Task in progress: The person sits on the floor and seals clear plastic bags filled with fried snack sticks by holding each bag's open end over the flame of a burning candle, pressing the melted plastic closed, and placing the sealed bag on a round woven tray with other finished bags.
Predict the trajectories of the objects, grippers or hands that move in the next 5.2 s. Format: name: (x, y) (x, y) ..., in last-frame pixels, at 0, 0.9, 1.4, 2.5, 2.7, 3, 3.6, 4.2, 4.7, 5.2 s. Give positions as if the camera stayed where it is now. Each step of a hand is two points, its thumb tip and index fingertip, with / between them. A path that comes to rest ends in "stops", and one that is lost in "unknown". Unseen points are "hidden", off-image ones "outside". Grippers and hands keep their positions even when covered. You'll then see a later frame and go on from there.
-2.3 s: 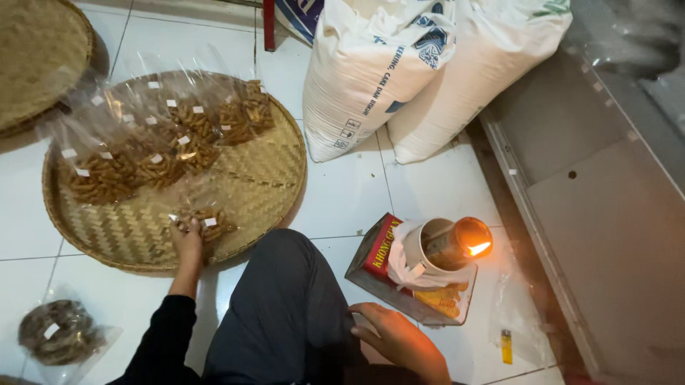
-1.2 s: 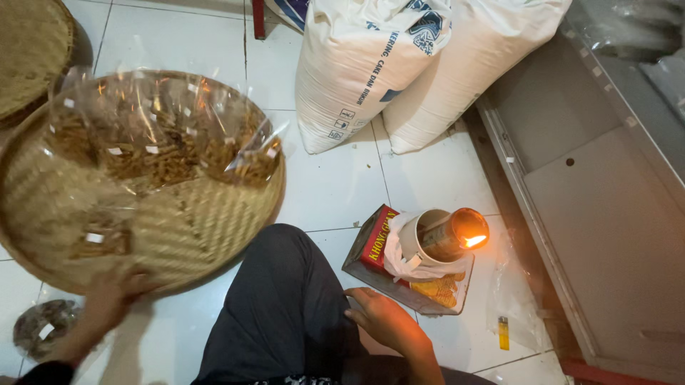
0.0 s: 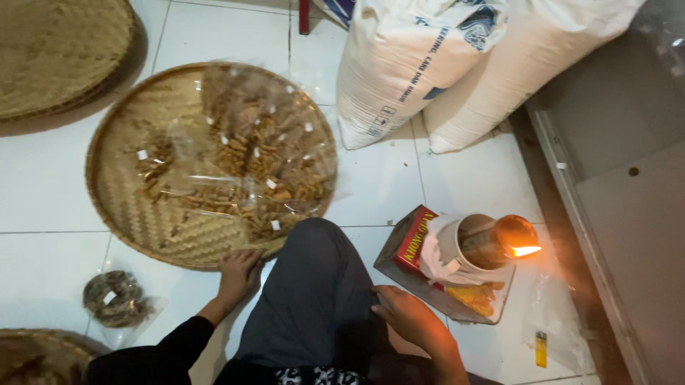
round woven bamboo tray: (212, 166) (172, 165) stops
clear bag of snack sticks: (212, 196) (154, 196) (148, 162) (155, 170) (154, 167) (154, 166) (149, 158) (151, 165) (170, 203) (238, 323)
left hand: (266, 259)/(267, 244) (109, 171)/(104, 153) (131, 157)/(138, 136) (163, 167)/(159, 150) (155, 159)/(154, 146) (137, 182)/(131, 168) (129, 135)/(122, 125) (102, 162)/(90, 152) (184, 246)/(182, 182) (238, 366)/(253, 309)
right hand: (376, 310)/(377, 293) (166, 208)/(177, 173) (162, 179)/(171, 152) (158, 176)/(156, 158) (175, 172)/(166, 165) (176, 169)/(167, 164) (171, 160)/(159, 152) (163, 164)/(157, 160) (178, 184)/(160, 182) (249, 356)/(321, 317)

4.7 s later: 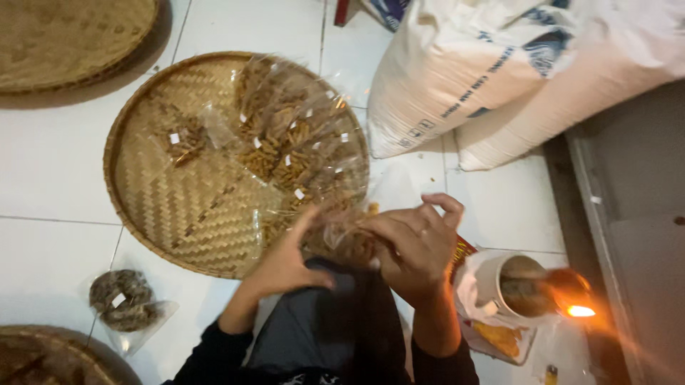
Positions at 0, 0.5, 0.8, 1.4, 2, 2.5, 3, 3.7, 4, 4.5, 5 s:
clear bag of snack sticks: (348, 241) outside outside outside outside outside outside outside outside outside outside
left hand: (332, 282)/(326, 203) outside outside outside outside outside outside outside outside (601, 378)/outside (596, 365)/(615, 376)
right hand: (373, 222)/(364, 223) outside outside outside outside outside outside outside outside outside outside

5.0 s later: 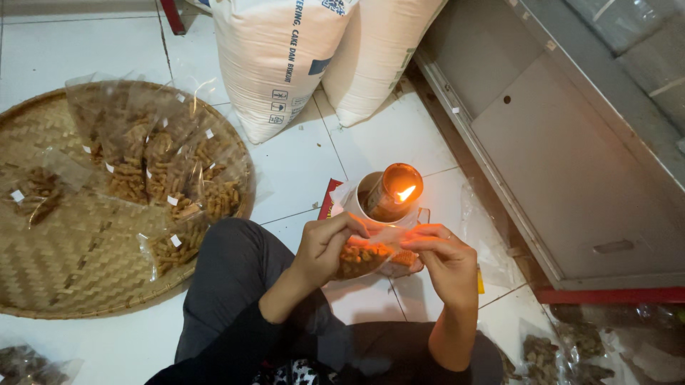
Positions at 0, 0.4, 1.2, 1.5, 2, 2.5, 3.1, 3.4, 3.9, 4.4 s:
clear bag of snack sticks: (372, 255) (377, 257) (378, 255) (375, 248) (380, 236) (379, 232) stops
left hand: (345, 229)/(362, 232) (369, 235)/(354, 241) (381, 245)/(367, 232) (378, 222)/(380, 221) (386, 207)/(386, 206) (386, 200)/(383, 199) (382, 199)/(381, 201) (377, 198)/(380, 198) stops
right hand: (416, 243)/(408, 243) (417, 245)/(409, 245) (395, 238)/(397, 233) (392, 226)/(394, 221) (401, 212)/(405, 209) (401, 204)/(406, 204) stops

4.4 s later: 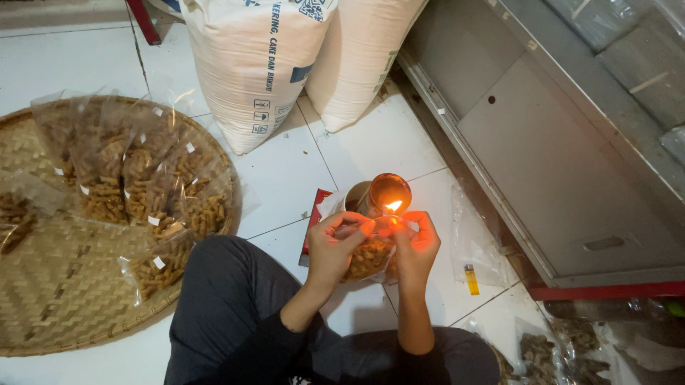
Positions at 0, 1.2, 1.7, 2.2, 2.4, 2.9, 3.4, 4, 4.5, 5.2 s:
clear bag of snack sticks: (370, 257) (421, 299) (386, 283) (372, 266) (371, 264) (370, 263) (365, 266) (363, 270) (359, 274) (370, 290)
left hand: (368, 225)/(368, 225) (427, 284)/(422, 277) (383, 259)/(381, 256) (371, 235)/(370, 231) (370, 232)/(368, 231) (368, 240)/(368, 239) (361, 244)/(363, 240) (357, 250)/(358, 248) (356, 255)/(355, 253) (362, 282)/(357, 274)
right hand: (394, 222)/(399, 221) (469, 289)/(473, 266) (415, 253)/(415, 249) (398, 227)/(403, 226) (397, 226)/(403, 222) (396, 222)/(400, 223) (391, 225)/(393, 225) (387, 227)/(390, 227) (384, 229)/(389, 227) (429, 250)/(427, 244)

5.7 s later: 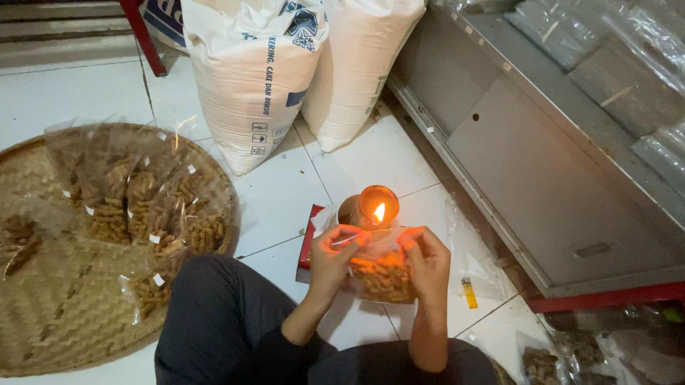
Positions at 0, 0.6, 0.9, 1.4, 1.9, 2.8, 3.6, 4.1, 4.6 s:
clear bag of snack sticks: (382, 274) (387, 267) (389, 267) (385, 267) (385, 283) (385, 285) (389, 261) stops
left hand: (364, 237)/(364, 236) (369, 230)/(364, 229) (371, 230)/(368, 229) (367, 232)/(364, 231) (376, 255)/(373, 251) (375, 251)/(373, 245) (373, 226)/(368, 225) stops
right hand: (406, 237)/(402, 242) (413, 232)/(410, 236) (416, 229)/(412, 233) (414, 231)/(411, 236) (422, 255)/(426, 245) (414, 256)/(415, 259) (416, 229)/(416, 235) (421, 230)/(420, 235) (425, 231)/(425, 237)

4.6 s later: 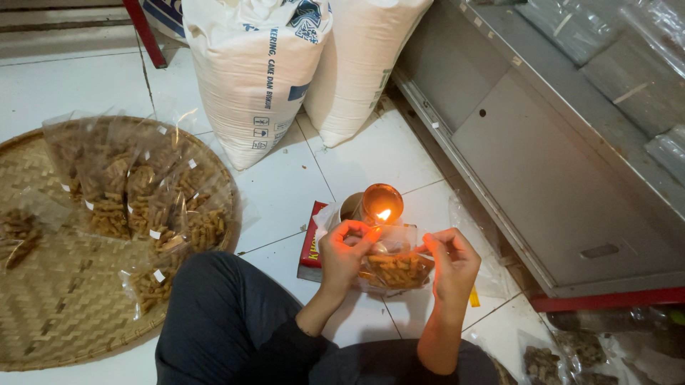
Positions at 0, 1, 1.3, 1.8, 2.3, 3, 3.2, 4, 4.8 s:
clear bag of snack sticks: (397, 266) (395, 268) (394, 271) (394, 272) (393, 276) (390, 273) (392, 280) (642, 327) hidden
left hand: (375, 232)/(369, 233) (371, 231)/(369, 230) (373, 231)/(371, 229) (375, 231)/(374, 228) (376, 231)/(375, 230) (385, 259)/(383, 255) (389, 272)/(388, 261) (225, 225)/(200, 211) (142, 205)/(141, 204)
right hand: (430, 237)/(430, 243) (435, 253)/(434, 257) (434, 262)/(437, 267) (433, 271)/(440, 275) (434, 276)/(441, 280) (445, 271)/(443, 248) (393, 264)/(390, 254) (663, 326)/(670, 319) (646, 340)/(669, 343)

